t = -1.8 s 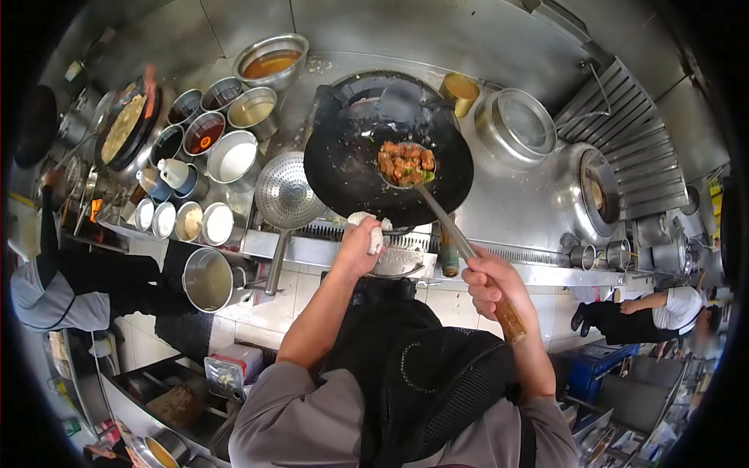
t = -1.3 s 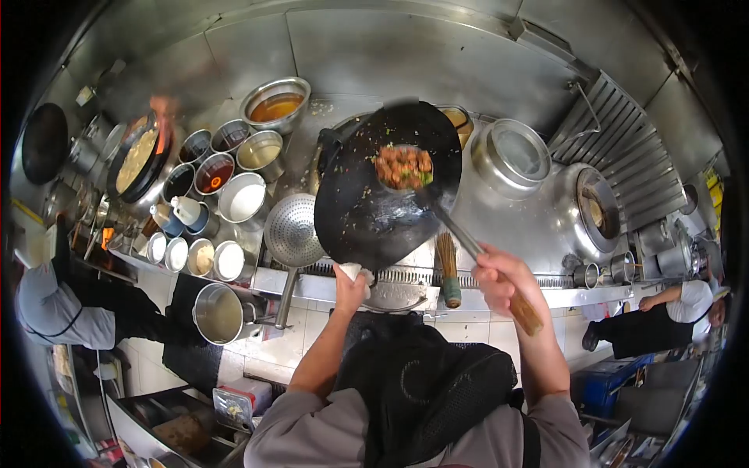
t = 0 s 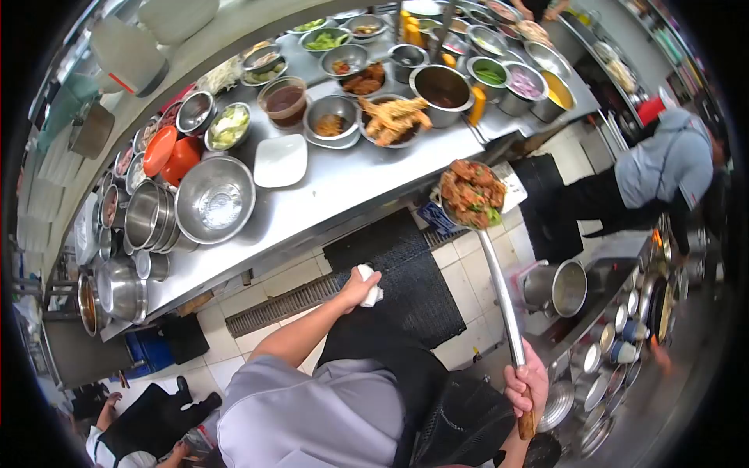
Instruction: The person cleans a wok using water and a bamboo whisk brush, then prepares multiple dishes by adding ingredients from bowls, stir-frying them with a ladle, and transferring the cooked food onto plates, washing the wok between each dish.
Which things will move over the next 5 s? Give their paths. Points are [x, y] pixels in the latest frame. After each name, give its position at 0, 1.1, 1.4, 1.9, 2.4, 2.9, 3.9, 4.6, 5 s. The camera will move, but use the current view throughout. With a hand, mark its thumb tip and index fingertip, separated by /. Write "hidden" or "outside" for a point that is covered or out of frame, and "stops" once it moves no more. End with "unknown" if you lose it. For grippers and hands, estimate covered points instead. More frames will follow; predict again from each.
long steel ladle with wooden handle: [496, 278] [325, 168] [329, 182] [319, 185] [441, 238] outside outside outside outside
white cloth: [369, 284] [279, 187] [297, 197] [323, 152] [404, 257] [509, 424] hidden hidden hidden
stir-fried meat with green peppers: [472, 193] [278, 157] [282, 152] [282, 152] [282, 152] hidden hidden hidden hidden
left hand: [381, 270]/[367, 269] [290, 189]/[282, 182] [305, 197]/[305, 194] [313, 153]/[331, 155] [398, 233]/[403, 239] [495, 403]/[507, 394] [535, 430]/[548, 429] outside outside
right hand: [523, 363]/[515, 330] [375, 211]/[356, 177] [386, 217]/[363, 192] [381, 231]/[364, 202] [447, 329]/[464, 297] outside outside outside outside

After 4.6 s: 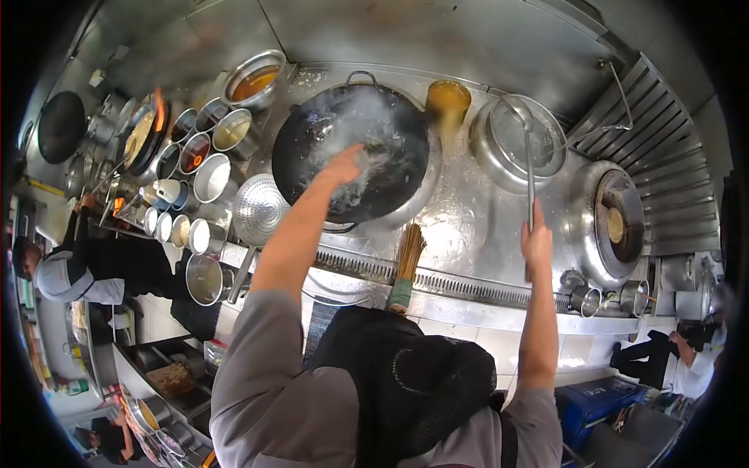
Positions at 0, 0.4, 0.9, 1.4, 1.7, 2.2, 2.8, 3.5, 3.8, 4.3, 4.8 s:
long steel ladle with wooden handle: [529, 175] [546, 189] [470, 211] [407, 264] stops
white cloth: hidden hidden [271, 267] [280, 261] [257, 251] [317, 232] [323, 234] [317, 229] [320, 231] [318, 229] [315, 227]
bamboo whisk brush: [406, 268] [406, 268] [406, 268] [406, 268] [423, 235] [382, 195] [361, 123] [327, 180] [345, 132] [353, 156] [322, 136]
left hand: [360, 162]/[359, 145] [367, 157]/[365, 149] [384, 162]/[389, 149] [289, 267]/[270, 256] [264, 242]/[263, 232] [312, 212]/[326, 216] [332, 223]/[334, 222] [325, 223]/[329, 219] stops
right hand: [525, 221]/[535, 200] [550, 210]/[547, 204] [483, 276]/[492, 245] [413, 291]/[432, 271] [393, 273]/[423, 254] [387, 235]/[398, 207] [369, 152]/[374, 128] [347, 197]/[345, 172] [350, 156]/[357, 136] [361, 184]/[363, 162] [325, 158]/[337, 140]

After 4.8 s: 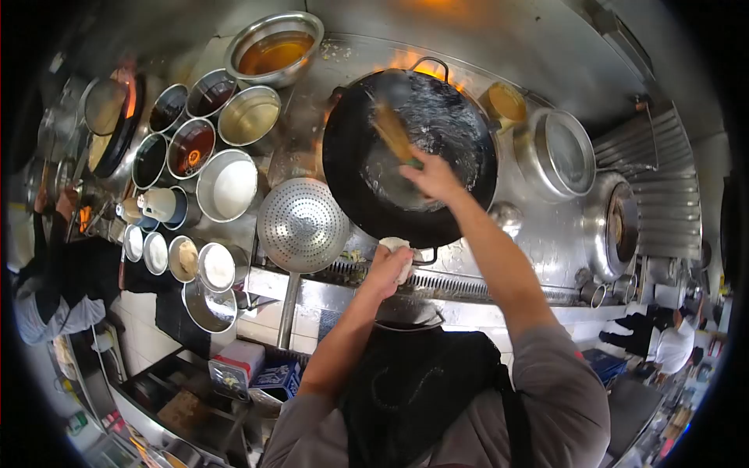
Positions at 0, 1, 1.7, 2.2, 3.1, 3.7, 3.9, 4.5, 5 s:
black wok: [410, 158] [411, 166] [493, 174] [411, 156] [443, 156] [406, 151] [404, 158] stops
white cloth: [398, 255] [401, 273] [437, 287] [386, 242] [396, 246] [384, 224] [378, 229] [325, 292] [339, 301]
bamboo whisk brush: [397, 138] [528, 298] [526, 252] [592, 201] [498, 230] [449, 204] [441, 207] hidden hidden
left hand: [409, 248]/[406, 242] [411, 265]/[403, 252] [439, 283]/[426, 262] [399, 242]/[396, 236] [404, 256]/[381, 237] [397, 231]/[378, 226] [388, 233]/[369, 231] [339, 298]/[319, 291] [349, 374]/[320, 370]
right hand: [408, 170]/[415, 145] [520, 332]/[537, 311] [542, 284]/[535, 256] [565, 245]/[594, 227] [511, 257]/[513, 234] [463, 212]/[451, 191] [464, 223]/[454, 203] [441, 259]/[432, 242] [355, 358]/[347, 344]

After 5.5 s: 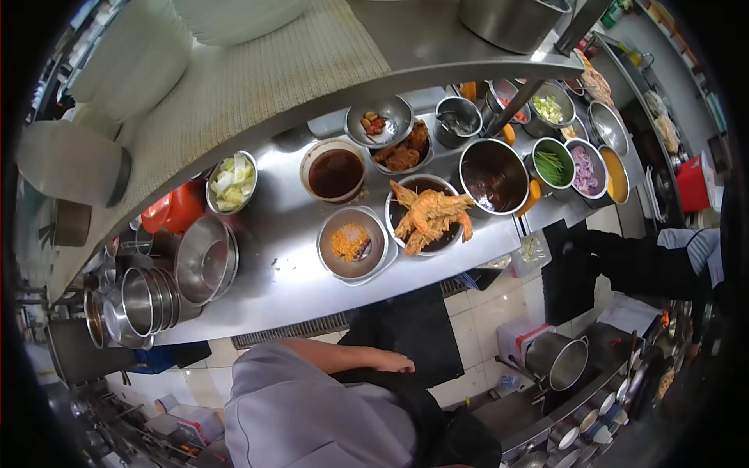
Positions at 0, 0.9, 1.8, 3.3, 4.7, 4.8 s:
steel bowl for minced garlic and chili: [352, 242] [352, 242] [352, 242] [530, 410] outside outside
left hand: [402, 374]/[409, 369] [438, 437]/[448, 431] [513, 436]/[507, 430] [508, 415]/[515, 402] outside outside
right hand: [477, 385]/[480, 381] outside outside outside outside outside

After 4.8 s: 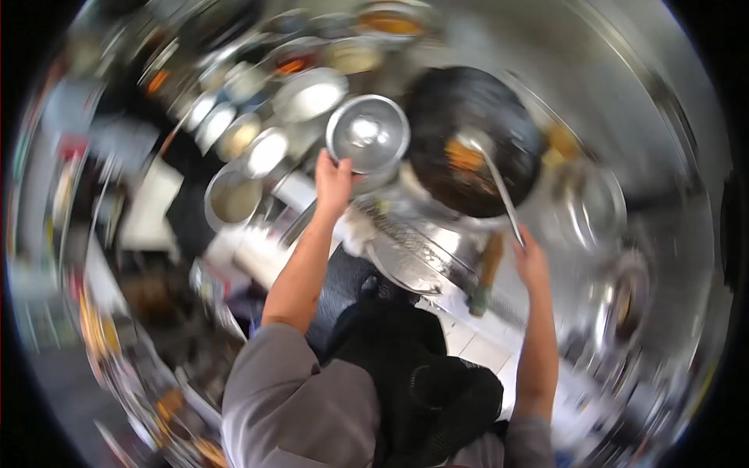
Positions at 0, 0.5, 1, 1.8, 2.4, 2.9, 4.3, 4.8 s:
long steel ladle with wooden handle: [501, 191] [515, 191] [522, 221] [524, 238] [518, 202] [546, 196] [566, 268] [529, 206]
steel bowl for minced garlic and chili: [367, 135] outside outside hidden hidden hidden hidden hidden
steel bowl for fried shrimp: [217, 455] [217, 455] [217, 455] [228, 434] [341, 247] [457, 131] hidden hidden
fried shrimp: [217, 451] [217, 451] [217, 451] [226, 431] [321, 244] [452, 147] [477, 152] [477, 152]
left hand: [347, 159]/[343, 149] [273, 467]/[271, 466] [229, 446]/[229, 441] [241, 433]/[237, 425] [325, 279]/[317, 267] [423, 152]/[420, 145] outside [354, 219]/[330, 206]
right hand: [520, 246]/[525, 230] [539, 217]/[536, 204] [560, 252]/[556, 240] [549, 273]/[546, 256] [537, 245]/[536, 228] [559, 242]/[561, 223] [594, 301]/[590, 291] [527, 243]/[533, 229]

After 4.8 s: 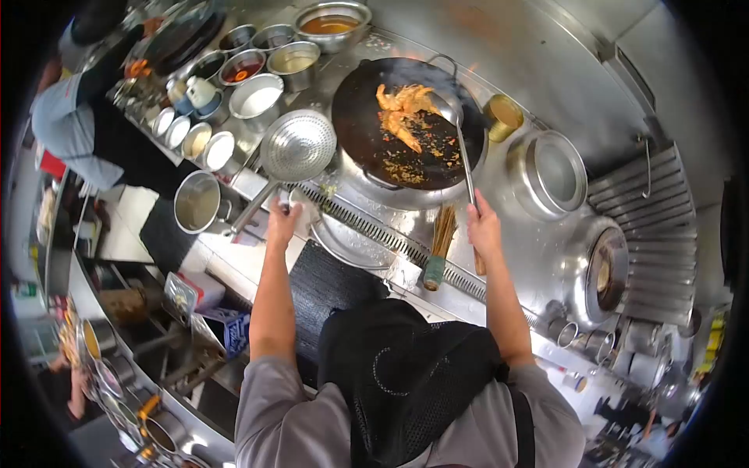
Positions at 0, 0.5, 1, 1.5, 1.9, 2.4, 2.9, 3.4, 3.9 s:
black wok: [407, 123] [407, 123] [411, 123] [403, 144] [392, 154] [373, 178] [402, 150] [399, 154] [400, 116]
long steel ladle with wooden handle: [466, 170] [442, 154] [474, 179] [440, 208] [415, 229] [417, 218] [437, 205] [462, 194] [410, 180]
white cloth: [297, 211] [315, 190] [375, 189] [374, 212] [353, 223] [328, 267] [369, 216] [365, 221] [346, 211]
fried shrimp: [404, 111] [394, 140] [404, 133] [400, 143] [385, 157] [411, 113] [412, 151] [394, 146] [398, 88]
left hand: [299, 204]/[278, 196] [321, 183]/[315, 171] [388, 182]/[390, 176] [385, 197]/[388, 201] [362, 215]/[366, 215] [347, 250]/[350, 237] [381, 210]/[382, 211] [375, 206]/[377, 206] [355, 209]/[347, 186]
right hand: [469, 205]/[476, 193] [472, 204]/[473, 183] [478, 235]/[488, 216] [477, 256]/[476, 233] [460, 295]/[459, 271] [447, 280]/[451, 256] [472, 264]/[476, 240] [455, 269]/[470, 246] [397, 226]/[411, 209]

